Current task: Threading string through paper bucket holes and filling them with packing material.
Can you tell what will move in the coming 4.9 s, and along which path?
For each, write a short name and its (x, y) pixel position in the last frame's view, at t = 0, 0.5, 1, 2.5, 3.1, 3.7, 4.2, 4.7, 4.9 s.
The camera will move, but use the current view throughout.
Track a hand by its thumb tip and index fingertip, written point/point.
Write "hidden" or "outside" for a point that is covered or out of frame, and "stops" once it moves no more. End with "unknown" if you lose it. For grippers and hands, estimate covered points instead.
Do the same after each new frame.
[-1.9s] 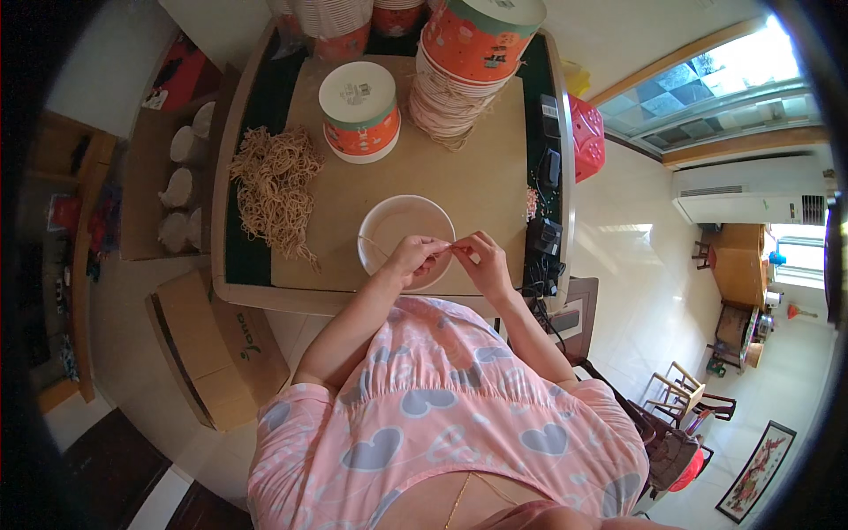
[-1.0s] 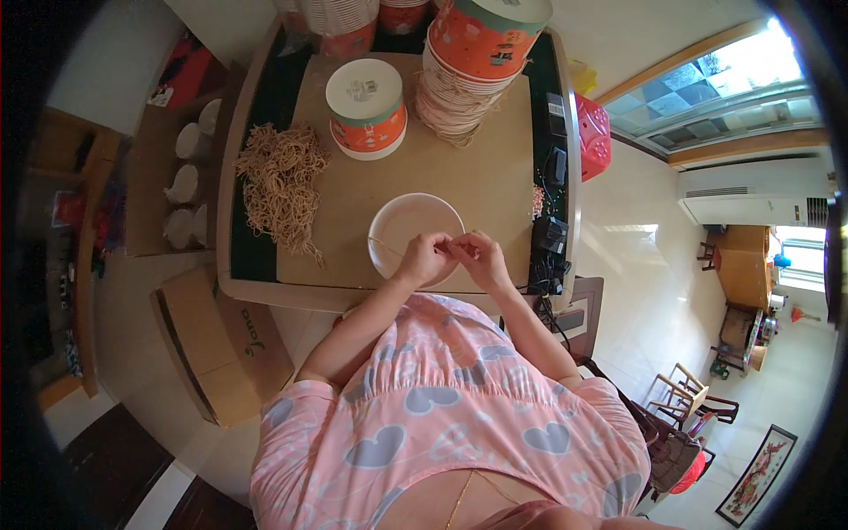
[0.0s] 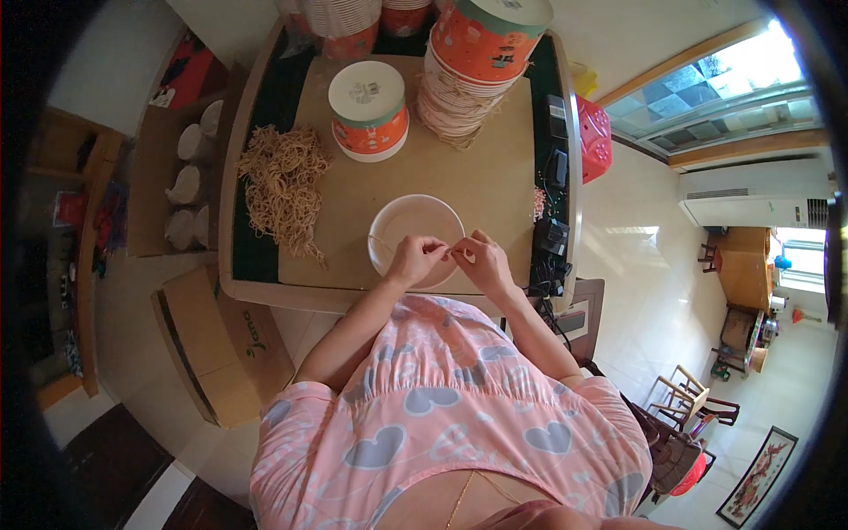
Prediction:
orange paper bucket with green band: (416, 238) (417, 241) (415, 242) (411, 241) (402, 241) (417, 251) (439, 258) (433, 267) (441, 255)
tan paper string: (390, 248) (450, 249) (447, 248) (446, 248) (460, 254) (475, 259) (397, 263) (432, 170) (450, 126)
left hand: (445, 249)/(445, 249) (447, 246)/(445, 246) (443, 249)/(444, 251) (441, 252)/(439, 252) (458, 256)/(456, 258) (483, 278)/(483, 279) (406, 232)/(403, 229) (392, 250)/(398, 259) (396, 233)/(400, 231)
right hand: (458, 253)/(457, 253) (459, 253)/(457, 253) (456, 252)/(457, 250) (459, 250)/(460, 247) (458, 258)/(459, 250) (466, 257)/(464, 244) (477, 216)/(476, 209) (465, 260)/(467, 265) (476, 234)/(473, 235)

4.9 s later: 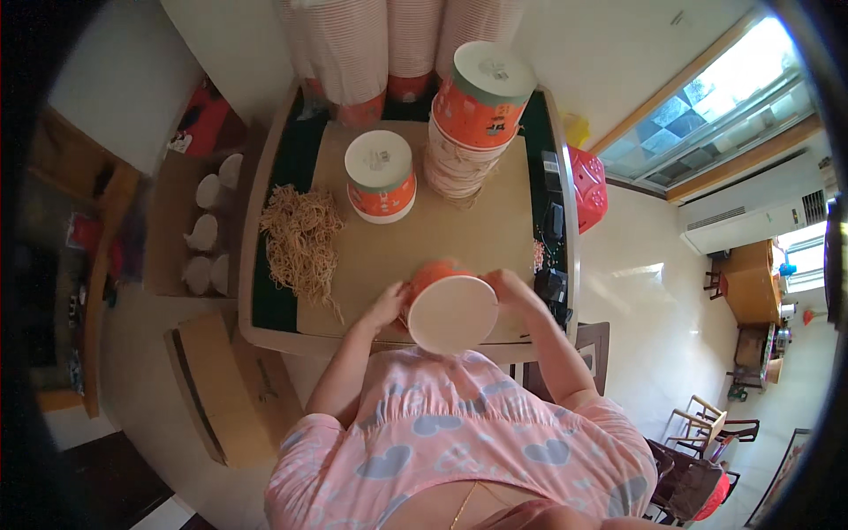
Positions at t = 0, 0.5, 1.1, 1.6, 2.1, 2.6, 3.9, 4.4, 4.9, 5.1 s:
orange paper bucket with green band: (449, 307) (507, 30) (490, 59) (491, 92) stops
orange paper bucket with green band: hidden hidden hidden hidden hidden hidden (372, 274) (337, 261) (368, 258) (383, 253)
orange paper bucket with green band: (380, 171) (380, 171) (380, 171) (380, 171) (379, 166) (383, 153) (415, 269) (466, 258) (464, 271) (478, 271)
tan paper string: (454, 192) (503, 60) hidden hidden hidden hidden hidden hidden hidden hidden
left hand: (408, 288)/(411, 286) (447, 53)/(461, 7) (349, 464)/(381, 463) (302, 471)/(335, 479) (272, 493)/(309, 503) (261, 507)/(298, 522) (356, 277)/(371, 283) (287, 269)/(299, 267) (397, 278)/(395, 274) (414, 283)/(411, 276)
right hand: (481, 288)/(479, 288) (565, 61)/(560, 34) (546, 73)/(538, 36) (518, 109)/(509, 90) (402, 183)/(397, 179) (402, 174)/(394, 167) (457, 296)/(462, 292) (512, 273)/(511, 272) (495, 277)/(490, 275) (521, 233)/(527, 221)

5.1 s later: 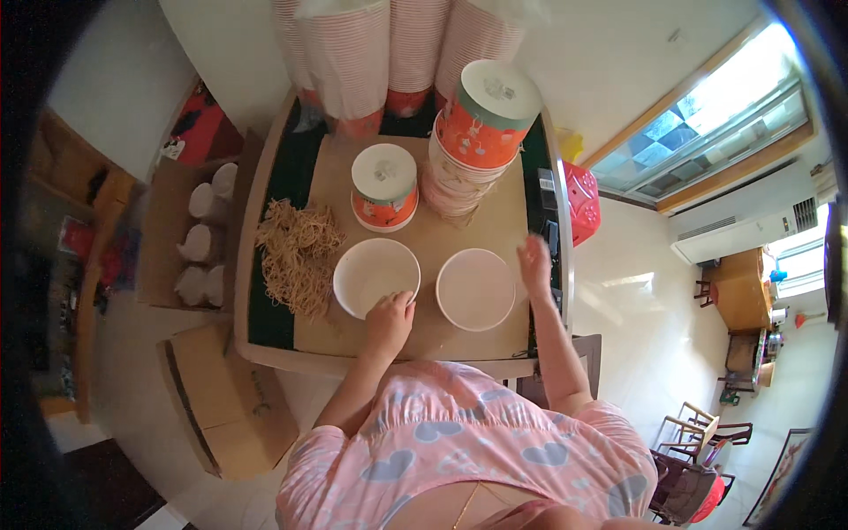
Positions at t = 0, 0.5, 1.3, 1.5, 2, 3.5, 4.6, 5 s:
orange paper bucket with green band: (489, 114) (472, 118) (473, 120) (464, 119) (471, 120) stops
orange paper bucket with green band: (376, 278) (378, 282) (395, 263) (392, 257) (392, 257) (392, 257) (381, 260) (379, 276)
tan paper string: hidden hidden hidden hidden hidden (427, 323) (429, 337) (416, 350)
left hand: (408, 306)/(404, 299) (422, 311)/(415, 303) (428, 303)/(427, 291) (419, 291)/(417, 280) (292, 238)/(291, 236) (430, 346)/(426, 343) (399, 285)/(398, 279) (377, 293)/(376, 284)
right hand: (511, 251)/(517, 239) (496, 122)/(493, 111) (505, 146)/(501, 120) (497, 144)/(498, 115) (506, 279)/(506, 270) (438, 323)/(424, 328) (434, 312)/(429, 312) (404, 296)/(406, 296)

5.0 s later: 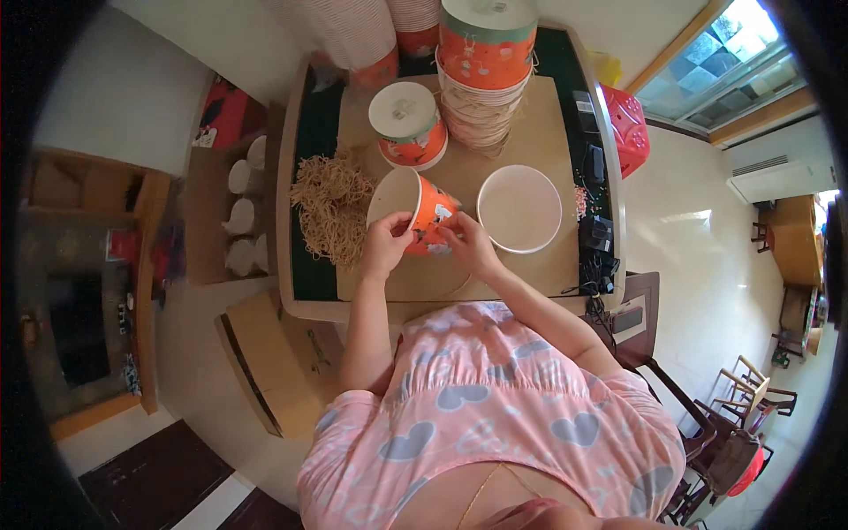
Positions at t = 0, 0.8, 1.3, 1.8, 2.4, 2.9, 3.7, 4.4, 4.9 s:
orange paper bucket with green band: (412, 212) (411, 211) (411, 211) (413, 218) (409, 215) (410, 215) (411, 216) (410, 224) (415, 231)
tan paper string: (458, 288) (461, 287) (461, 286) (461, 283) (460, 284) (460, 285) (460, 285) (461, 283) (437, 262)
left hand: (414, 229)/(413, 221) (427, 233)/(431, 220) (430, 234)/(433, 220) (441, 242)/(448, 231) (438, 237)/(439, 226) (441, 236)/(442, 225) (443, 235)/(444, 223) (447, 239)/(448, 239) (440, 233)/(444, 232)
right hand: (442, 231)/(445, 230) (445, 233)/(447, 231) (446, 233)/(447, 230) (453, 238)/(454, 234) (452, 235)/(457, 233) (452, 231)/(457, 230) (448, 234)/(455, 231) (461, 248)/(461, 243) (443, 274)/(432, 262)

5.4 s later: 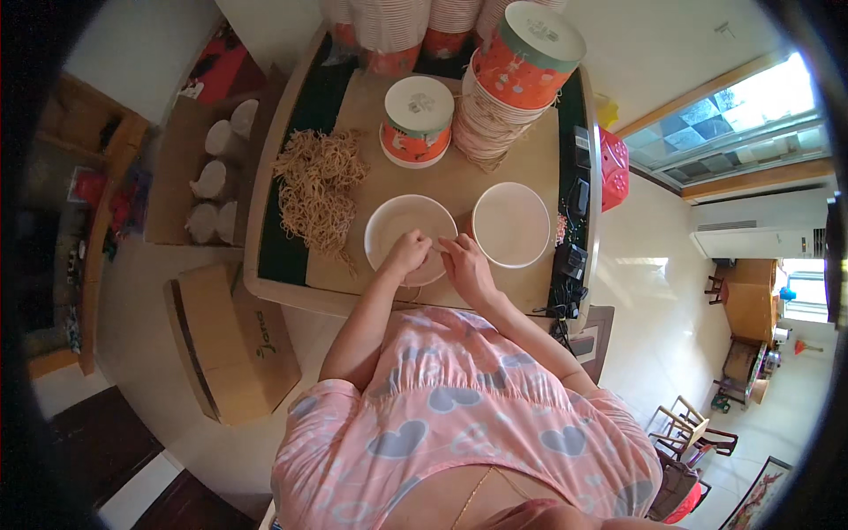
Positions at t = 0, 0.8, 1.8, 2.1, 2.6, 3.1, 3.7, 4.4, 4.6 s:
tan paper string: (433, 249) (446, 253) (447, 252) (438, 252) (435, 261) (445, 258) stops
left hand: (426, 238)/(428, 245) (438, 244)/(438, 257) (445, 250)/(445, 263) (435, 246)/(440, 259) (441, 247)/(434, 254) (446, 253)/(447, 254) stops
right hand: (447, 255)/(442, 245) (462, 263)/(464, 258) (453, 257)/(454, 254) (450, 253)/(452, 252) (441, 266)/(442, 263) (456, 259)/(457, 255) (456, 251)/(457, 247) (462, 259)/(461, 256) (460, 257)/(461, 254)

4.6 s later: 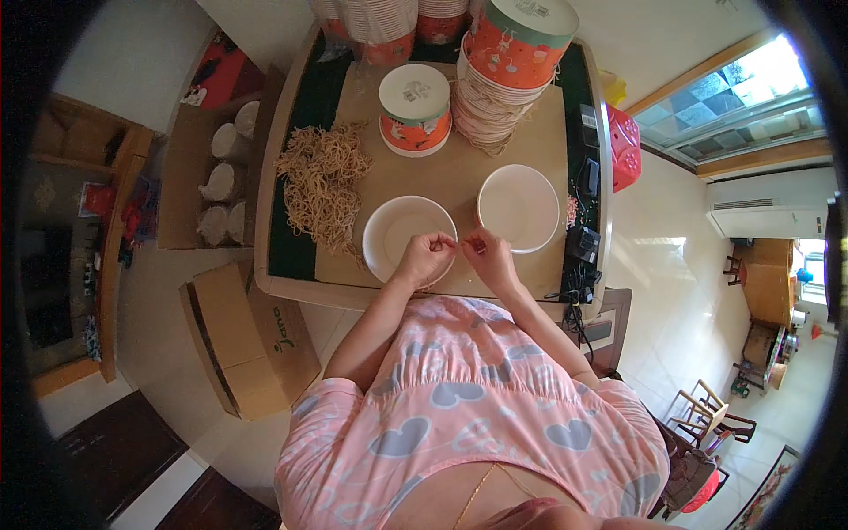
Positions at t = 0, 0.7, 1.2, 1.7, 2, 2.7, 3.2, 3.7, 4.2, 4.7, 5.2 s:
left hand: (455, 246)/(455, 246) (449, 251)/(446, 249) (448, 250)/(443, 248) (446, 247)/(443, 245) (448, 252)/(447, 248) (448, 250)/(445, 250) (440, 250)/(439, 249) (435, 250)/(433, 247) (446, 252)/(445, 245) (441, 254)/(440, 246) (436, 250)/(433, 245)
right hand: (467, 245)/(468, 241) (458, 244)/(461, 216) (456, 251)/(458, 221) (458, 247)/(458, 219) (459, 245)/(459, 217) (460, 246)/(460, 224) (458, 257)/(459, 247) stops

